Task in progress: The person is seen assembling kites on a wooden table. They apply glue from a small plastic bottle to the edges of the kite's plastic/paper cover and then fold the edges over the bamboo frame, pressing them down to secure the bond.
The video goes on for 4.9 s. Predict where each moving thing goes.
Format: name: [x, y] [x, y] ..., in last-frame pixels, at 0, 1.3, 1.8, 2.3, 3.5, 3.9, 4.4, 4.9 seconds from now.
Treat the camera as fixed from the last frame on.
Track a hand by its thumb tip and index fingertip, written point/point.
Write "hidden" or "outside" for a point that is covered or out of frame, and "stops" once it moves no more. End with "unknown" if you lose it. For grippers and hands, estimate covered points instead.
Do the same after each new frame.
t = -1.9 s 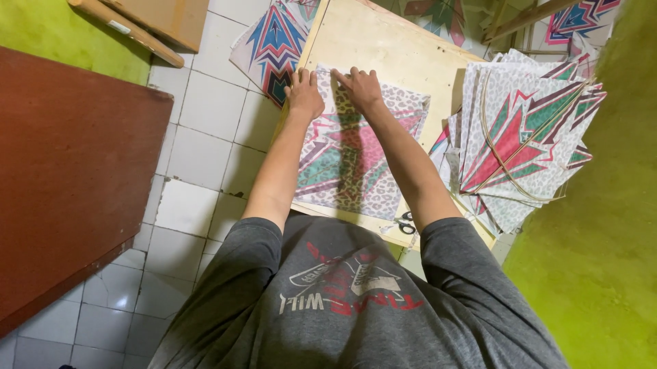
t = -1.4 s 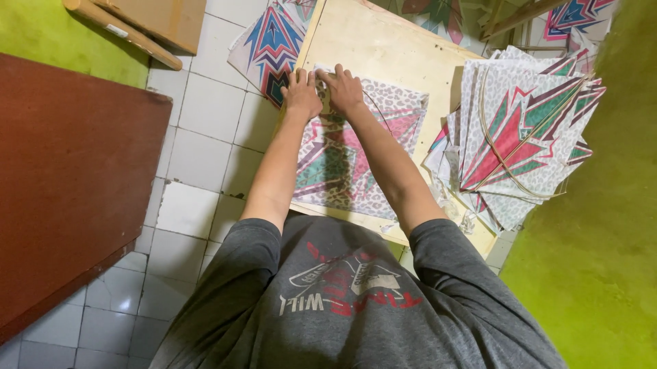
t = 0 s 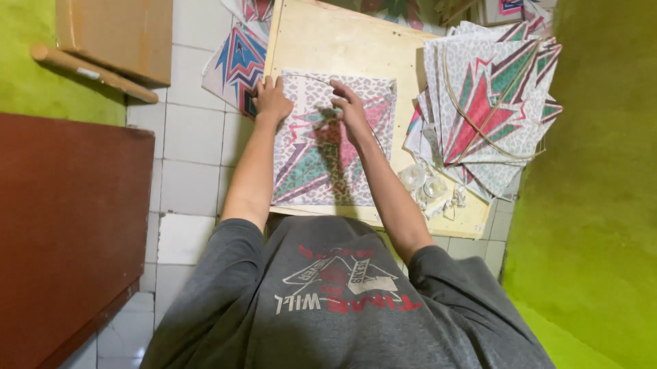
small clear plastic glue bottle: [434, 189] [446, 197] [482, 210] [464, 230] [436, 235] [448, 257] [431, 232] [433, 237]
left hand: [285, 100]/[281, 80] [349, 197]/[357, 183] [429, 205]/[433, 189] [462, 211]/[484, 215] [428, 265]/[454, 221] [411, 266]/[455, 261] [421, 226]/[446, 219] [424, 236]/[451, 232]
right hand: [334, 101]/[333, 79] [437, 205]/[470, 183] [467, 220]/[535, 209] [454, 251]/[525, 254] [411, 248]/[416, 238] [425, 287]/[433, 257] [421, 240]/[443, 235] [414, 241]/[432, 235]

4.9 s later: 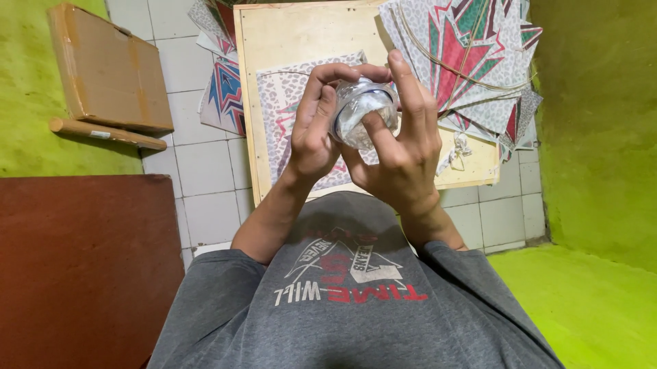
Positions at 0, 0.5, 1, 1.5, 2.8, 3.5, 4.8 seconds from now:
leopard-print kite with pink and green design: [285, 121] [285, 121] [285, 121] [285, 121] [285, 121] [285, 121] [324, 120]
small clear plastic glue bottle: [365, 113] [365, 112] [367, 112] [369, 110] [362, 94] [368, 136] [439, 138]
left hand: [332, 89]/[357, 80] [332, 89]/[356, 78] [335, 88]/[360, 79] [338, 88]/[360, 81] [329, 82]/[348, 72] [338, 121]/[353, 120] [305, 161]/[303, 158]
right hand: [350, 122]/[366, 113] [351, 117]/[367, 122] [353, 118]/[363, 117] [352, 117]/[361, 105] [410, 157]/[415, 104] [342, 148]/[386, 89] [431, 143]/[454, 113]

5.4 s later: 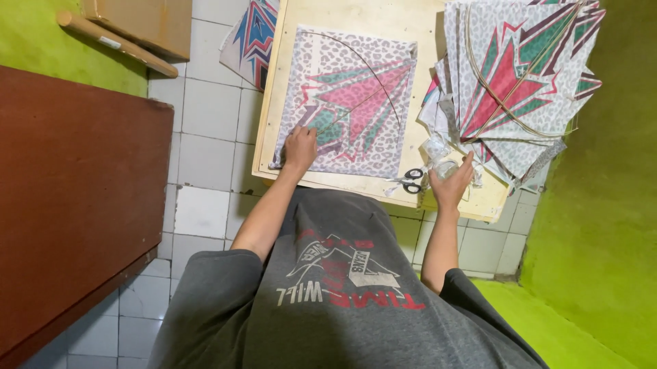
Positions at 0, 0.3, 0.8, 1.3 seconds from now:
leopard-print kite with pink and green design: [345, 104] [343, 90] [342, 91] [332, 82]
left hand: [313, 139]/[314, 136] [317, 138]/[319, 132] [313, 136]/[312, 127] [295, 88]/[311, 58]
right hand: [431, 172]/[472, 150] [426, 174]/[468, 148] [424, 167]/[470, 147] [418, 162]/[469, 151]

